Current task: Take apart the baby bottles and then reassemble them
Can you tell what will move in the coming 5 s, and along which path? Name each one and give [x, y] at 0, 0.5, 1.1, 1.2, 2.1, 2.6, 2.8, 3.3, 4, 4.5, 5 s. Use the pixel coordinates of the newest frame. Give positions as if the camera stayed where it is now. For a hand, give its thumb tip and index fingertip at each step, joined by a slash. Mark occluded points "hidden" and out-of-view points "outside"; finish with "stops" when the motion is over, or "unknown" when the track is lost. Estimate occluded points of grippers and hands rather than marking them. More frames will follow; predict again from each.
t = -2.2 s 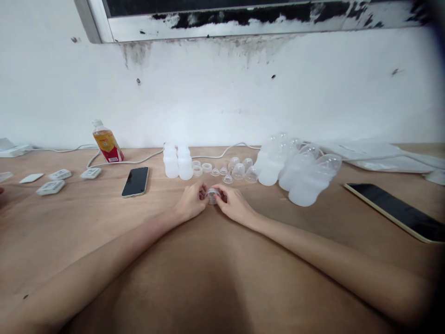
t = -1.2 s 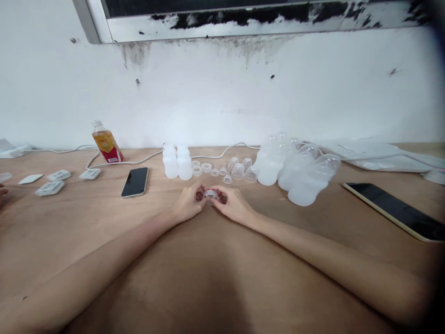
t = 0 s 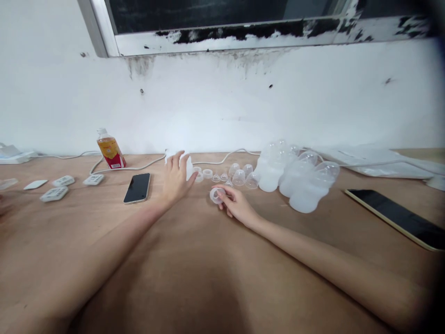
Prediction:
frosted baby bottle body: [188, 169] [193, 176] [204, 189] [205, 189] [204, 196] [203, 196] [204, 192] [206, 193] [208, 198] [203, 191] [200, 188]
translucent bottle collar ring: [217, 195] [224, 190] [225, 189] [224, 189] [224, 187] [222, 188] [224, 191] [224, 191] [222, 198] [215, 185] [212, 180]
clear silicone nipple: [218, 194] [226, 187] [227, 185] [227, 185] [231, 185] [230, 186] [231, 190] [231, 190] [225, 184] [222, 181] [218, 176]
clear dome bottle cap: [251, 182] [251, 182] [251, 182] [251, 182] [251, 182] [251, 182] [251, 182] [251, 182] [251, 182] [250, 179] [232, 192]
left hand: [198, 173]/[192, 158] [197, 178]/[197, 157] [211, 197]/[207, 184] [211, 197]/[208, 185] [206, 191]/[210, 194] [203, 189]/[206, 196] [209, 200]/[209, 185] [208, 201]/[209, 184] [207, 208]/[212, 187] [206, 201]/[203, 180] [204, 197]/[200, 178]
right hand: [219, 192]/[212, 188] [223, 191]/[220, 182] [227, 187]/[225, 178] [226, 187]/[223, 180] [226, 195]/[222, 178] [224, 198]/[220, 182] [224, 187]/[223, 189] [221, 192]/[222, 195] [218, 188]/[222, 205] [246, 172]/[254, 171] [226, 196]/[233, 190]

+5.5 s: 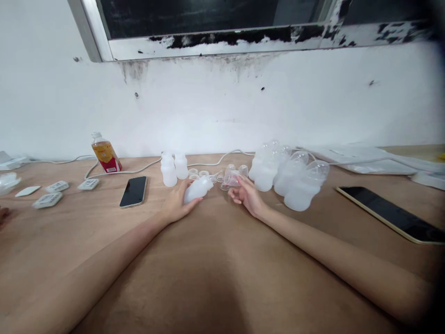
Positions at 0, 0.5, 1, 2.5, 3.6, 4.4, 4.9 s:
frosted baby bottle body: [197, 189] [198, 190] [200, 200] [275, 187] stops
translucent bottle collar ring: [210, 182] [210, 182] [215, 195] [283, 170] stops
clear silicone nipple: [216, 176] [216, 177] [222, 193] hidden [288, 162] stops
clear dome bottle cap: [233, 180] [233, 180] [224, 193] [284, 163] stops
translucent bottle collar ring: [194, 179] [194, 179] [194, 179] [194, 179] [194, 179] [194, 179] [200, 190]
left hand: [200, 198]/[195, 182] [201, 199]/[196, 183] [204, 210]/[202, 191] [207, 210]/[211, 205] unknown
right hand: [235, 178]/[233, 180] [235, 177]/[233, 180] [221, 198]/[218, 188] [272, 171]/[293, 172] [212, 214]/[205, 198] [218, 200]/[215, 186] [226, 184]/[223, 183]

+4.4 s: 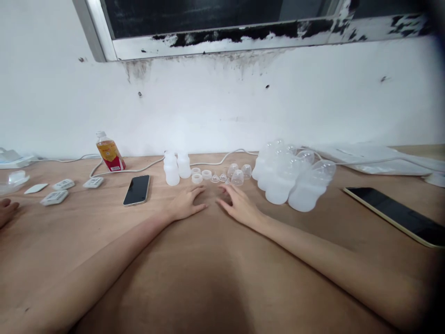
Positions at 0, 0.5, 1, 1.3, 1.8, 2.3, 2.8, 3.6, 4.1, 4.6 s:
translucent bottle collar ring: [197, 178] [202, 190] [205, 196] [204, 197] [202, 193] [206, 196] [212, 197] [213, 204] [212, 202] [211, 200]
clear silicone nipple: [227, 183] [226, 185] [222, 189] [220, 197] [225, 187] [219, 190] [215, 197] [213, 201] [212, 199] [212, 204]
left hand: [207, 204]/[207, 188] [206, 200]/[207, 193] [205, 203]/[206, 200] [205, 203]/[206, 192] [203, 200]/[202, 187] [207, 204]/[205, 192] [213, 206]/[214, 191] [213, 200]/[213, 198] [213, 205]/[209, 202] [208, 205]/[208, 202]
right hand: [220, 199]/[218, 186] [229, 183]/[226, 182] [224, 188]/[224, 188] [219, 202]/[218, 195] [224, 192]/[222, 182] [223, 193]/[214, 185] [217, 196]/[213, 180] [215, 199]/[213, 200] [215, 200]/[214, 202] [213, 205]/[209, 200]

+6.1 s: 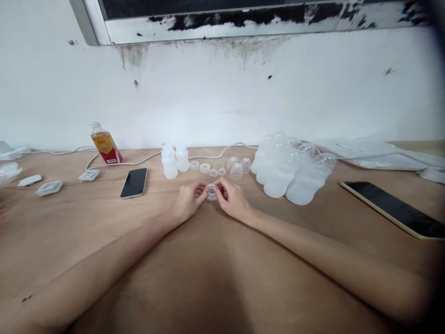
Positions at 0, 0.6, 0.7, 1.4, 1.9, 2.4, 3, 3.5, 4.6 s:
frosted baby bottle body: [170, 164] [170, 164] [170, 164] [170, 164] [170, 164] [169, 162] [199, 181] [196, 180] [198, 185]
translucent bottle collar ring: [211, 194] [211, 196] [211, 197] [211, 197] [210, 194] [212, 188] [219, 179] [220, 175] [217, 183]
clear silicone nipple: [211, 189] [211, 192] [211, 193] [211, 192] [210, 192] [213, 184] [223, 174] [226, 174] [225, 183]
left hand: [209, 190]/[209, 189] [207, 194]/[205, 193] [208, 194]/[206, 193] [208, 194]/[207, 192] [209, 196]/[207, 193] [173, 167]/[158, 156] [201, 189]/[198, 177] [198, 190]/[197, 176] [201, 195]/[205, 178]
right hand: [215, 189]/[213, 190] [213, 191]/[211, 191] [213, 191]/[212, 193] [215, 192]/[214, 192] [214, 196]/[209, 188] [211, 191]/[206, 180] [221, 178]/[225, 163] [223, 176]/[221, 169] [219, 190]/[214, 180]

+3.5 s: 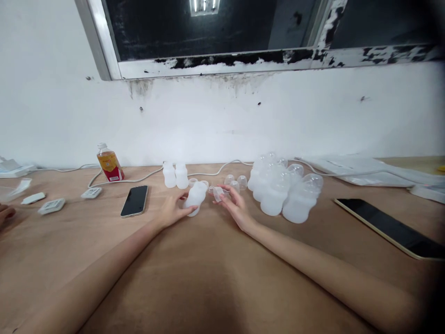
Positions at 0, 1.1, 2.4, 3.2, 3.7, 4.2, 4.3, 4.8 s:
frosted baby bottle body: [195, 199] [196, 204] [200, 208] [194, 202] [194, 201] [197, 207] [197, 208] [200, 213]
translucent bottle collar ring: [218, 194] [214, 202] [214, 205] [208, 196] [208, 195] [214, 202] [213, 203] [216, 198]
clear silicone nipple: [223, 193] [221, 202] [222, 203] [215, 192] [215, 192] [220, 199] [220, 200] [223, 192]
clear dome bottle cap: [234, 186] [234, 186] hidden [219, 209] [228, 192] [223, 196] [222, 198] [224, 191]
left hand: [196, 208]/[195, 194] [200, 214]/[203, 197] [199, 215]/[201, 199] [198, 210]/[194, 195] [196, 208]/[193, 194] [200, 215]/[200, 198] [201, 215]/[201, 200] [202, 205]/[209, 207]
right hand: [220, 195]/[218, 187] [217, 209]/[212, 198] unknown

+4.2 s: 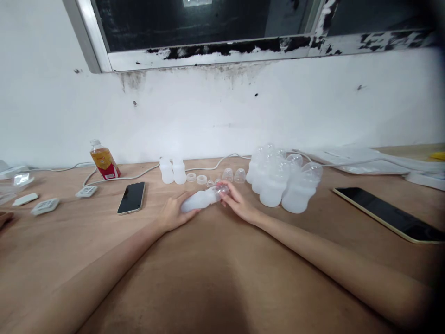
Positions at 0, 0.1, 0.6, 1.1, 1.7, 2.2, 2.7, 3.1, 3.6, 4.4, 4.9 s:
frosted baby bottle body: [195, 201] [195, 202] [199, 206] [240, 180] [242, 181] [244, 176] stops
translucent bottle collar ring: [212, 195] [212, 196] [215, 190] [242, 167] [245, 165] stops
clear silicone nipple: [219, 191] [219, 192] [221, 184] hidden hidden [248, 156] stops
clear dome bottle cap: [222, 189] [221, 191] [223, 183] [243, 160] [246, 158] stops
translucent bottle collar ring: [202, 179] [202, 179] [202, 179] [202, 179] [202, 179] [202, 179] [202, 179] [202, 179] [198, 207] [199, 202] [200, 203]
clear silicone nipple: [210, 183] [210, 183] [210, 183] [210, 183] [210, 183] [210, 183] [210, 183] [210, 184] [212, 206] [216, 199] [216, 200]
left hand: [199, 209]/[198, 192] [200, 209]/[199, 194] [200, 198]/[208, 201] [201, 204]/[199, 198] [204, 215]/[203, 201] [205, 235]/[206, 207] [203, 230]/[207, 208] [201, 185]/[204, 182] [203, 212]/[202, 203] [200, 210]/[200, 194] [201, 209]/[202, 194]
right hand: [222, 192]/[217, 185] [221, 194]/[215, 187] [223, 189]/[213, 179] [239, 164]/[242, 159] [233, 169]/[230, 160] [213, 229]/[205, 209] [213, 227]/[205, 209] [209, 182]/[208, 178] [215, 210]/[212, 203] [219, 202]/[213, 192] [217, 205]/[212, 198]

